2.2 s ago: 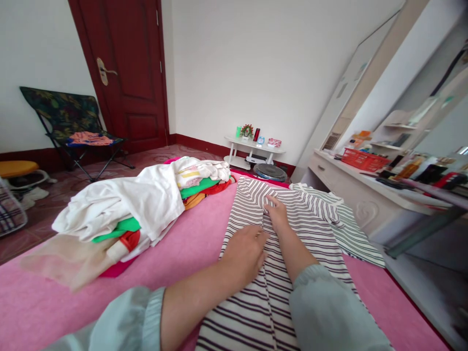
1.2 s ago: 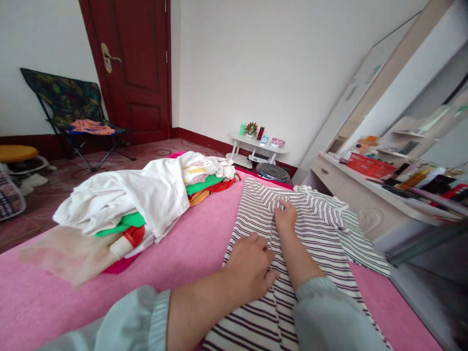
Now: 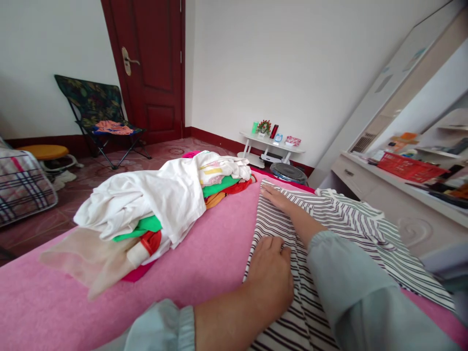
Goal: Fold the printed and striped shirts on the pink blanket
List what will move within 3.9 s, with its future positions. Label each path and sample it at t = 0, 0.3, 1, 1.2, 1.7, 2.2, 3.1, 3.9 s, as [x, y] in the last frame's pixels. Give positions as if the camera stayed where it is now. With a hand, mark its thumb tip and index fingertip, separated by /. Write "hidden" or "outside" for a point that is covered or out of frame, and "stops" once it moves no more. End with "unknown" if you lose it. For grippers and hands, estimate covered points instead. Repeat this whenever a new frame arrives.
black and white striped shirt: [298, 263] [312, 277] [348, 319] [360, 337] [359, 339] [359, 345] [351, 326] [369, 345]
left hand: [289, 268]/[293, 256] [290, 265]/[296, 255] [296, 276]/[303, 278] [316, 292]/[301, 279] [300, 283]/[299, 286] [309, 288]/[309, 293] [306, 274]/[293, 242] outside
right hand: [263, 190]/[264, 185] [292, 206]/[292, 199] outside outside outside outside outside outside

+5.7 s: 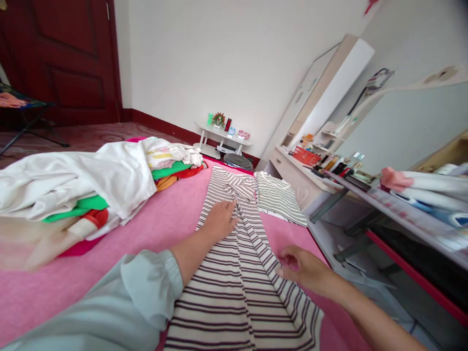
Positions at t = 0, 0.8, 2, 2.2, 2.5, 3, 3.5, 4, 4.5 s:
black and white striped shirt: [240, 250] [230, 242] [237, 230] [234, 228] [235, 231] [230, 235] [234, 233] [233, 236] [230, 238]
left hand: [237, 218]/[237, 203] [235, 209]/[235, 202] [234, 214]/[243, 211] [233, 214]/[242, 210] [233, 213]/[242, 210] [225, 207]/[232, 202] [232, 213]/[240, 207] [239, 216]/[244, 212] [234, 208]/[235, 205]
right hand: [281, 268]/[284, 264] [241, 256]/[242, 257] [248, 188]/[251, 186] unknown

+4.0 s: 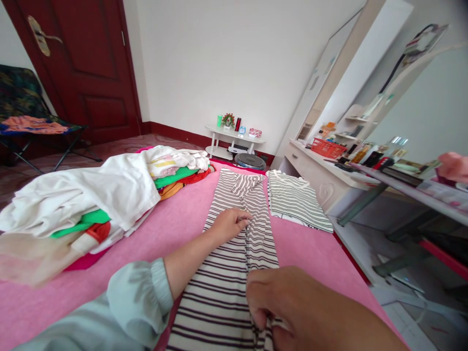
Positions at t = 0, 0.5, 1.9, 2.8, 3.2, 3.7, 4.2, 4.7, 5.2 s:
black and white striped shirt: [238, 249] [235, 250] [234, 234] [243, 228] stops
left hand: [246, 223]/[253, 217] [240, 213]/[242, 211] [235, 192]/[237, 190] [234, 191]/[237, 188] [233, 191]/[238, 192] [232, 191]/[237, 192] [231, 192]/[233, 189] [236, 190]/[232, 179] [239, 191]/[240, 186]
right hand: [284, 327]/[263, 334] outside [237, 245]/[242, 225] [245, 182]/[243, 177] [241, 176]/[238, 170] [237, 172]/[235, 170] unknown

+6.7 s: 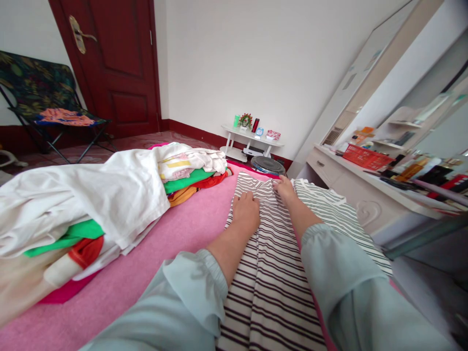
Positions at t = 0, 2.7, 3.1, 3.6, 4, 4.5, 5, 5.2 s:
black and white striped shirt: [267, 249] [261, 258] [258, 252] [261, 256] [257, 252] [255, 247] [258, 239] [258, 245]
left hand: [254, 208]/[258, 204] [248, 213]/[243, 198] [238, 217]/[246, 202] [256, 229]/[257, 210] [267, 237]/[262, 214] [262, 219]/[256, 202] [255, 234]/[247, 216] [249, 240]/[244, 220]

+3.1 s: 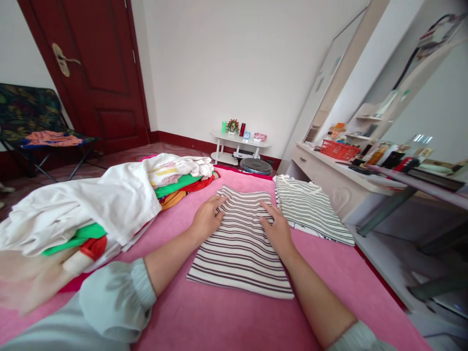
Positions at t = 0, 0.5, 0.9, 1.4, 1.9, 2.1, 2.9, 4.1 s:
black and white striped shirt: [241, 239] [242, 240] [241, 239] [241, 237] [242, 228] [241, 232] [241, 235] [244, 237]
left hand: [222, 212]/[229, 198] [236, 219]/[238, 203] [247, 225]/[244, 207] [244, 212]/[240, 198] [238, 224]/[232, 211] [233, 229]/[229, 213] [235, 242]/[227, 221] [249, 250]/[245, 225]
right hand: [263, 216]/[260, 202] [259, 215]/[255, 201] [244, 214]/[245, 202] [248, 205]/[253, 196] [249, 216]/[254, 211] [242, 219]/[247, 214] [244, 235]/[257, 223] [248, 213]/[258, 204]

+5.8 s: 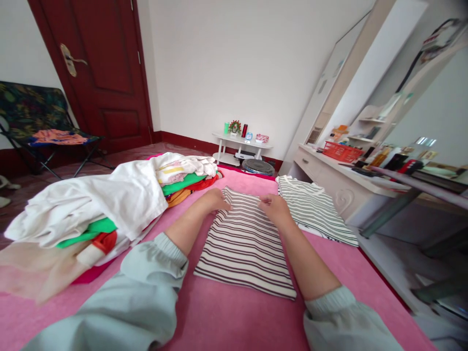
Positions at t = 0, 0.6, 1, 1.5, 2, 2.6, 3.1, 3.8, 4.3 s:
black and white striped shirt: [245, 238] [250, 245] [239, 190] [238, 245] [238, 258] [237, 252] [239, 252] [242, 253] [264, 261]
left hand: [233, 210]/[225, 207] [214, 250]/[212, 249] [229, 220]/[233, 215] [307, 340]/[291, 322] [214, 219]/[223, 207] [211, 223]/[214, 210] [216, 250]/[211, 221] [211, 254]/[201, 252] [262, 266]/[266, 265]
right hand: [259, 203]/[259, 201] [246, 200]/[241, 204] [259, 179]/[256, 175] [265, 207]/[266, 199] [239, 210]/[234, 197] [224, 230]/[224, 213] [262, 254]/[266, 235] [277, 258]/[281, 265] [274, 242]/[267, 232]

